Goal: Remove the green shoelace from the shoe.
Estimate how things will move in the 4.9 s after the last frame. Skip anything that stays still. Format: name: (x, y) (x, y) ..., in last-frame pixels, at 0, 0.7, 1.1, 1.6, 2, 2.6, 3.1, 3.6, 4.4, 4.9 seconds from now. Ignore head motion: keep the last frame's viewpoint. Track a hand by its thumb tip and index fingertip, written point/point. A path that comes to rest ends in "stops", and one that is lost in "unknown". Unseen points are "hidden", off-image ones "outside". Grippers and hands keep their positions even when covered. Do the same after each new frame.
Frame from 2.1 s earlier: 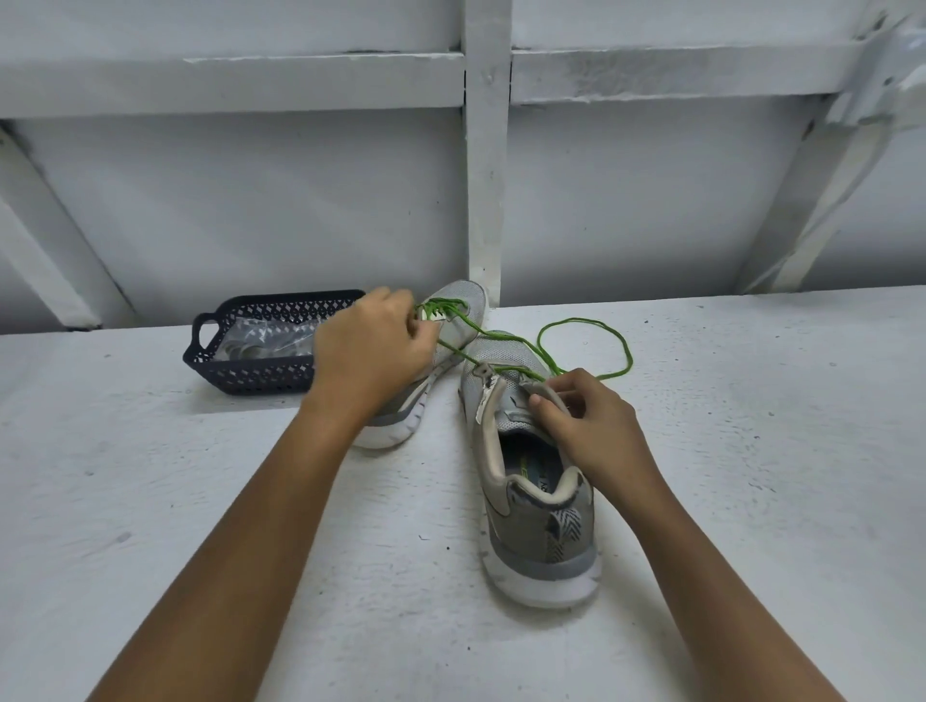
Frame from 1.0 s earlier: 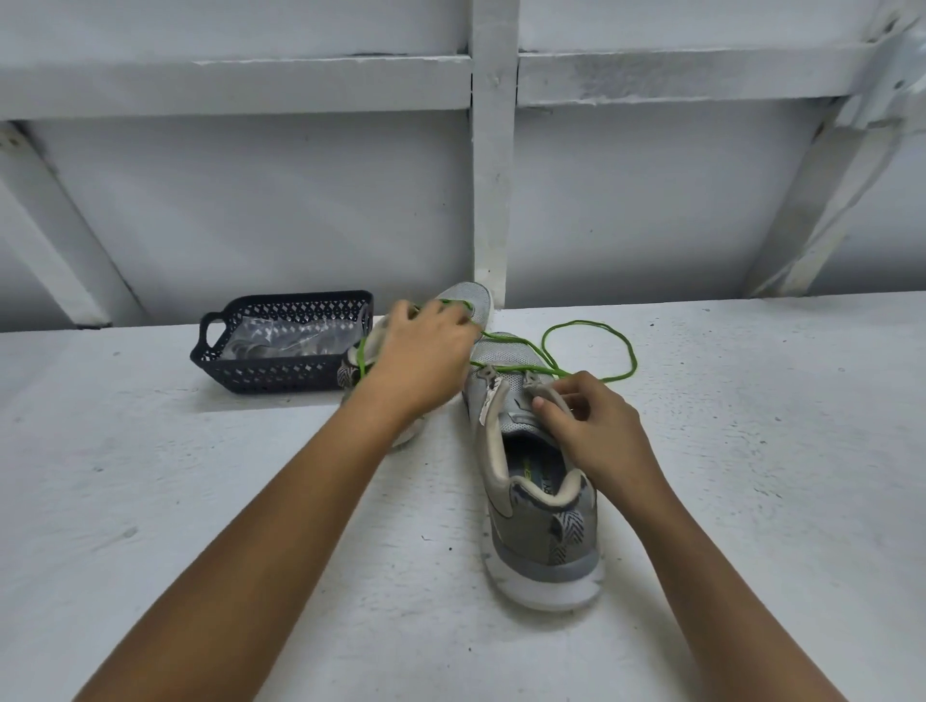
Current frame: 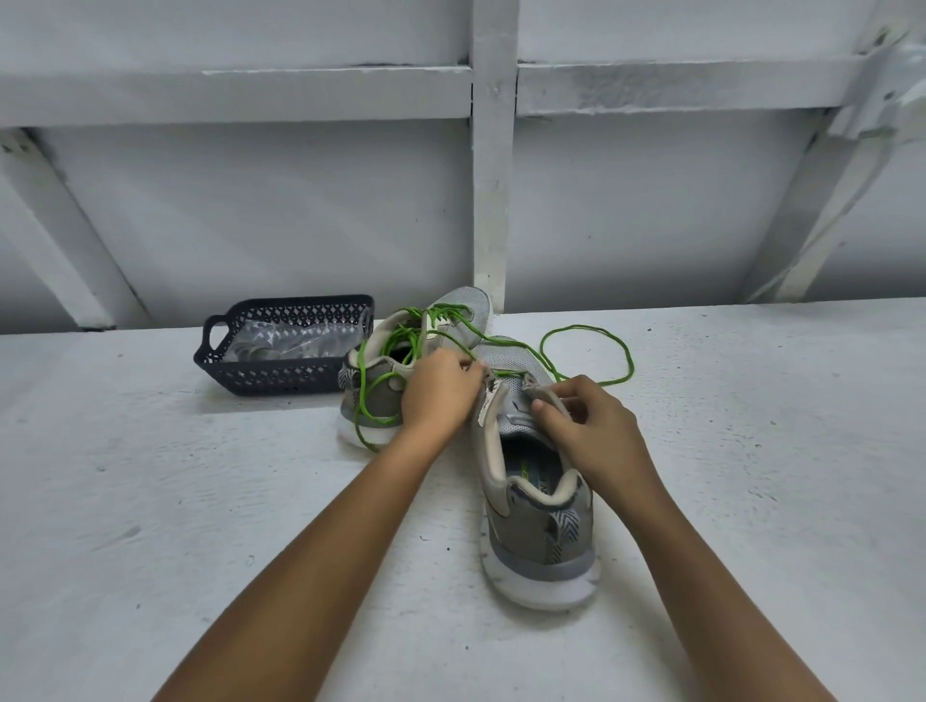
green shoelace: (485, 356) (479, 338) (452, 347) (453, 318) (407, 338) (410, 312) (368, 295) (409, 294) (399, 254) (367, 295)
left hand: (479, 357)/(474, 382) (456, 320)/(468, 331) (460, 336)/(469, 346) (485, 266)/(501, 305) (404, 231)/(440, 248) (420, 218)/(453, 252) (393, 229)/(427, 253) (422, 212)/(461, 260) (410, 166)/(472, 193) (388, 231)/(432, 263)
right hand: (537, 399)/(540, 395) (540, 364)/(540, 376) (459, 347)/(461, 358) (447, 348)/(433, 342) (416, 374)/(425, 400) (423, 296)/(421, 308) (391, 315)/(398, 342) (439, 289)/(426, 300) (351, 354)/(356, 339) (401, 305)/(402, 332)

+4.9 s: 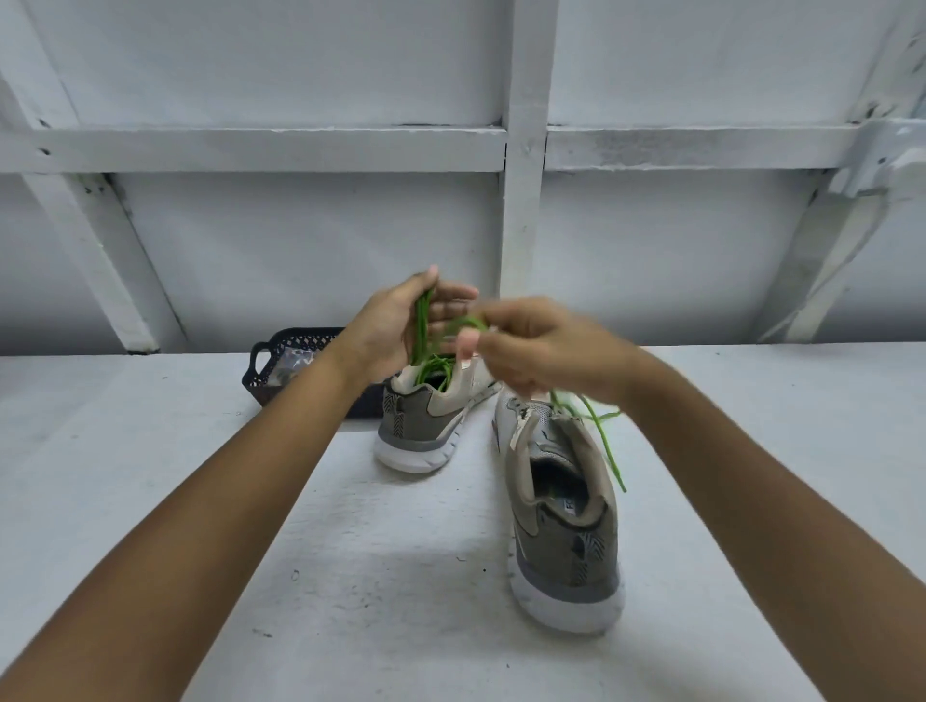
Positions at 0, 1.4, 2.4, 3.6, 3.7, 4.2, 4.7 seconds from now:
green shoelace: (422, 327) (446, 336) (435, 324) (409, 327) (414, 342) (437, 373) (433, 374)
left hand: (437, 271)/(476, 300) (470, 268)/(519, 290) (410, 235)/(503, 287) (404, 247)/(465, 296) (420, 272)/(468, 328) (483, 364)/(470, 396) (479, 366)/(468, 402)
right hand: (459, 337)/(461, 360) (473, 351)/(472, 374) (451, 374)/(448, 401) (416, 393)/(432, 411) (417, 368)/(421, 381) (449, 337)/(447, 337) (447, 363)/(425, 350)

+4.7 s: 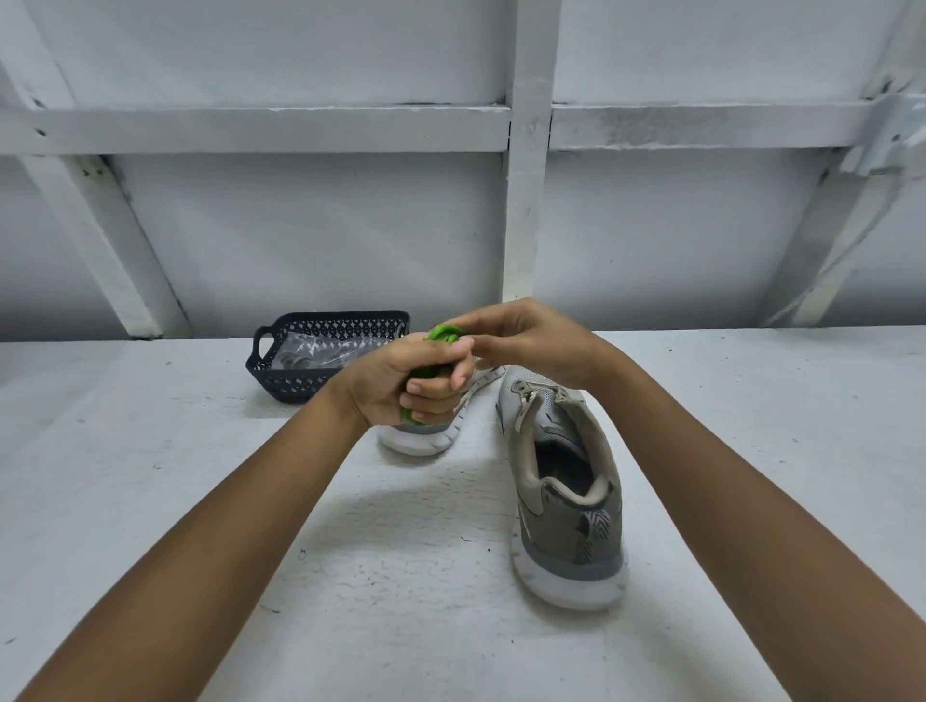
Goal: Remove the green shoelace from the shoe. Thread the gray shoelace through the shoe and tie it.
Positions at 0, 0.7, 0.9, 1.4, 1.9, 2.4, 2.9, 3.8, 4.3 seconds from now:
green shoelace: (437, 355) (423, 373) (411, 379) (388, 391) (288, 416) (305, 444) (316, 447) stops
clear plastic bag with laces: (327, 352) (327, 352) (327, 352) (327, 352) (327, 352) (327, 352) (327, 352) (309, 344) (353, 309)
left hand: (484, 346)/(473, 382) (441, 298)/(433, 347) (433, 304)/(424, 358) (404, 308)/(394, 361) (291, 397)/(299, 407) (299, 416)/(297, 422) (292, 392)/(297, 395) (389, 350)/(383, 370) (356, 275)/(356, 278)
right hand: (452, 344)/(429, 331) (450, 345)/(433, 340) (440, 336)/(437, 289) (394, 361)/(424, 379) (323, 398)/(322, 408) (328, 422)/(335, 419) (314, 318)/(324, 330) (403, 330)/(403, 327) (369, 262)/(376, 273)

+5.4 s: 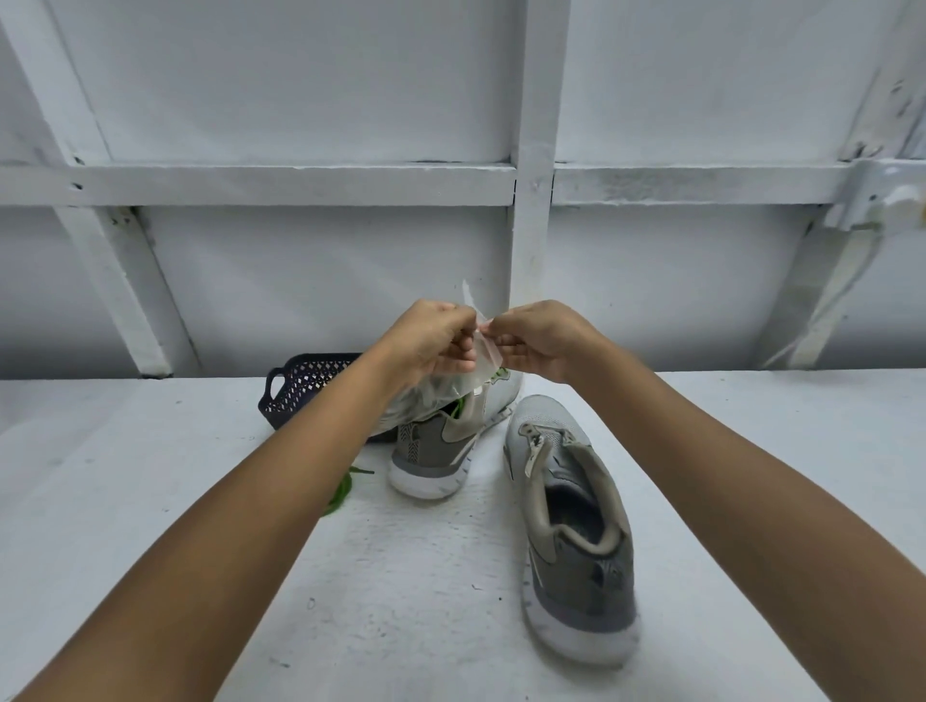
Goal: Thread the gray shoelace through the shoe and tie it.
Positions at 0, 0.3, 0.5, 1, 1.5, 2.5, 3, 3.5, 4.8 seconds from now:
clear plastic bag with laces: (451, 369) (453, 357) (450, 357) (458, 375) (479, 329) (428, 330) (419, 331) (343, 369) (359, 392)
gray shoelace: hidden hidden hidden (472, 374) (494, 337) (552, 420) (561, 410) stops
left hand: (471, 324)/(475, 331) (454, 310)/(451, 323) (443, 311)/(440, 323) (399, 360)/(365, 386) (424, 326)/(426, 321) (365, 328)/(367, 325) (362, 331)/(364, 328) (294, 355)/(277, 342) (515, 391)/(528, 364)
right hand: (481, 333)/(483, 333) (506, 328)/(513, 331) (526, 342)/(531, 338) (532, 369)/(506, 369) (499, 362)/(492, 362) (530, 385)/(547, 414) (479, 332)/(497, 340) (419, 354)/(405, 351) (592, 393)/(576, 392)

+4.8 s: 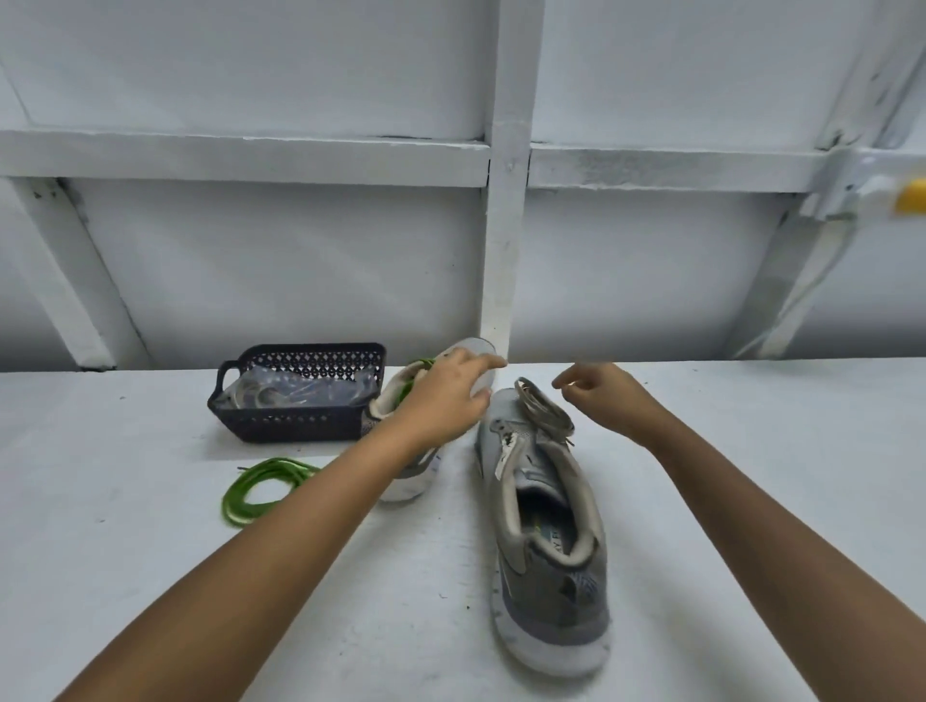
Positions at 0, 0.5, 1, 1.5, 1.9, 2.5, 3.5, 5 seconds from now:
gray shoelace: (544, 408) (550, 418) (533, 391) (509, 379) (502, 386) (501, 377) (491, 381) (510, 396)
left hand: (488, 386)/(503, 356) (535, 421)/(539, 413) (511, 367)/(517, 379) (464, 356)/(471, 361) (450, 361)/(459, 369) (466, 332)/(482, 344) (404, 305)/(428, 317) (479, 399)/(470, 407)
right hand: (568, 387)/(552, 386) (562, 435)/(554, 417) (572, 401)/(563, 388) (574, 382)/(578, 387) (586, 365)/(585, 368) (523, 363)/(520, 354) (565, 346)/(551, 352) (529, 357)/(527, 365)

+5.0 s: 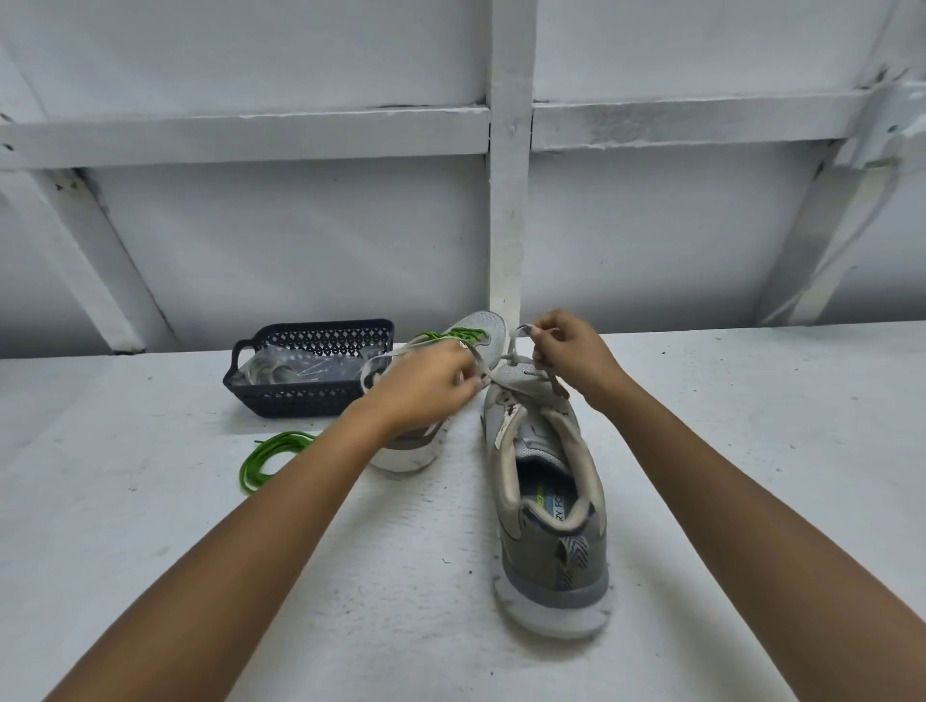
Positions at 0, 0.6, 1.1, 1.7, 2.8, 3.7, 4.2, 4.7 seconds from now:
gray shoelace: (506, 365) (512, 367) (517, 360) (490, 336) (499, 361) (474, 356) (494, 355) (511, 356)
left hand: (481, 370)/(473, 379) (486, 335)/(472, 320) (512, 369)/(505, 346) (442, 295)/(449, 295) (520, 347)/(518, 355) (454, 302)/(489, 304) (474, 300)/(455, 283) (507, 354)/(515, 364)
right hand: (533, 327)/(530, 336) (555, 332)/(550, 337) (531, 323)/(524, 325) (573, 333)/(563, 329) (557, 330)/(547, 334) (498, 346)/(496, 352) (511, 326)/(508, 330) (528, 306)/(522, 314)

